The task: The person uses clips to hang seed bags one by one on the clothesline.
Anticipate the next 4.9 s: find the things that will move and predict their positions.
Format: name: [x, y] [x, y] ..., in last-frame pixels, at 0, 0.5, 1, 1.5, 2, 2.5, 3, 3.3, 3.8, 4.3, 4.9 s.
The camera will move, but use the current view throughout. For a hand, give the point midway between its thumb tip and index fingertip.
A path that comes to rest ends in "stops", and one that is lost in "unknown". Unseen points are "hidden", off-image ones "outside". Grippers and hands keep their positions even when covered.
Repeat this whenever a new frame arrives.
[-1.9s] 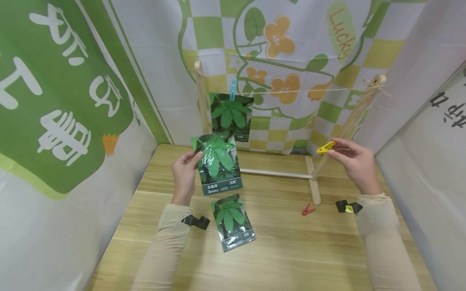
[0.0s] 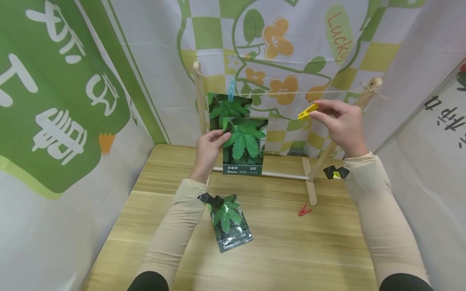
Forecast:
green seed bag: [245, 147] [251, 145] [255, 142] [261, 138] [270, 133] [273, 132] [273, 131] [274, 130] [273, 127] [278, 126] [278, 126]
yellow clip: [308, 112] [303, 101] [296, 85] [286, 92] [282, 100] [282, 103] [282, 102] [282, 103] [282, 102] stops
left hand: [223, 133] [229, 131] [233, 127] [240, 124] [250, 121] [252, 120] [251, 119] [251, 120] [249, 118] [248, 117] [245, 117]
right hand: [304, 110] [299, 99] [293, 81] [281, 87] [275, 96] [275, 99] [275, 98] [275, 99] [275, 97] [277, 99] [281, 108]

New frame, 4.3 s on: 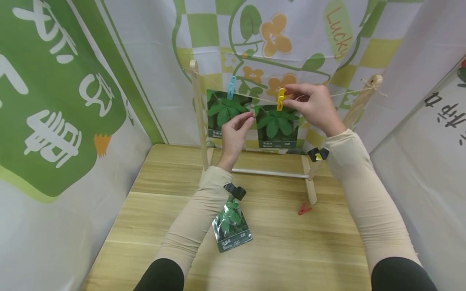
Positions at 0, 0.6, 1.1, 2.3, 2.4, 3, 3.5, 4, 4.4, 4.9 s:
left hand: [247, 116] [243, 117] [239, 122] [232, 143] [232, 144] [230, 152] [228, 157] [228, 161] [228, 164] [224, 167]
right hand: [276, 97] [280, 107] [284, 119] [289, 147] [289, 149] [291, 159] [293, 164] [294, 169] [295, 172] [296, 175]

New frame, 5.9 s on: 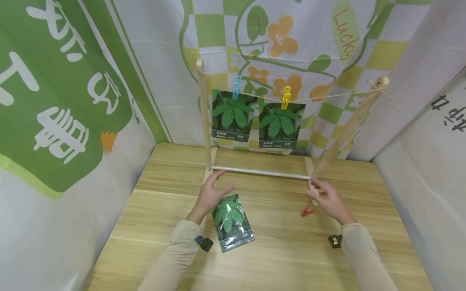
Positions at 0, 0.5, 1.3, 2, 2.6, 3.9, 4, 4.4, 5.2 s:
green seed bag: [232, 223] [232, 223] [232, 223] [233, 222] [233, 222] [220, 224] stops
left hand: [224, 176] [225, 182] [228, 197] [227, 203] [224, 212] [222, 207] [222, 207] [216, 203] [212, 202]
right hand: [301, 184] [299, 194] [293, 205] [297, 208] [299, 212] [297, 214] [298, 214] [299, 214] [295, 210]

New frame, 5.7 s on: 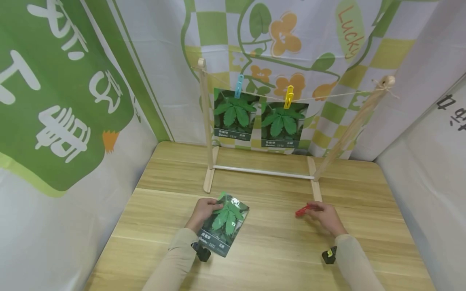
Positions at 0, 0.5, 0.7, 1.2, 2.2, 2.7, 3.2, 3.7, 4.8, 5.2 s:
green seed bag: [224, 224] [227, 220] [229, 218] [229, 213] [232, 202] [233, 194] [234, 185] [241, 180] [259, 161] [267, 157]
red clip: [304, 211] [305, 209] [306, 207] [307, 202] [310, 191] [313, 184] [317, 175] [319, 165] [330, 139] [333, 129]
left hand: [216, 203] [215, 199] [214, 198] [215, 196] [216, 186] [216, 180] [216, 173] [223, 168] [238, 148] [248, 145]
right hand: [298, 205] [299, 201] [299, 200] [300, 197] [304, 186] [306, 181] [311, 172] [314, 163] [325, 137] [328, 128]

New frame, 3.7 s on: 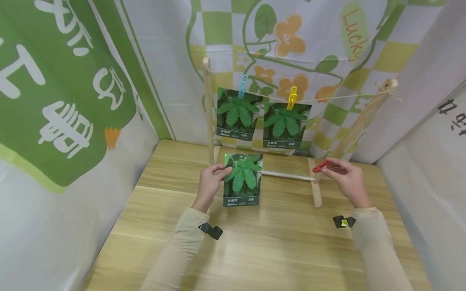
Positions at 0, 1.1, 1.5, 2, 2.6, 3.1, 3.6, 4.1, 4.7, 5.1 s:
green seed bag: [242, 180] [260, 161] [269, 157] [278, 155] [284, 158] [299, 151] [321, 143] [332, 137] [333, 131] [330, 128]
red clip: [320, 167] [333, 140] [336, 131] [342, 117] [350, 92] [343, 100] [340, 105] [342, 106] [344, 103] [345, 103]
left hand: [224, 167] [240, 147] [250, 144] [257, 142] [265, 144] [280, 138] [299, 132] [308, 128] [309, 124] [303, 122]
right hand: [316, 164] [327, 139] [331, 129] [339, 113] [346, 87] [338, 94] [333, 100] [334, 101] [336, 98] [336, 98]

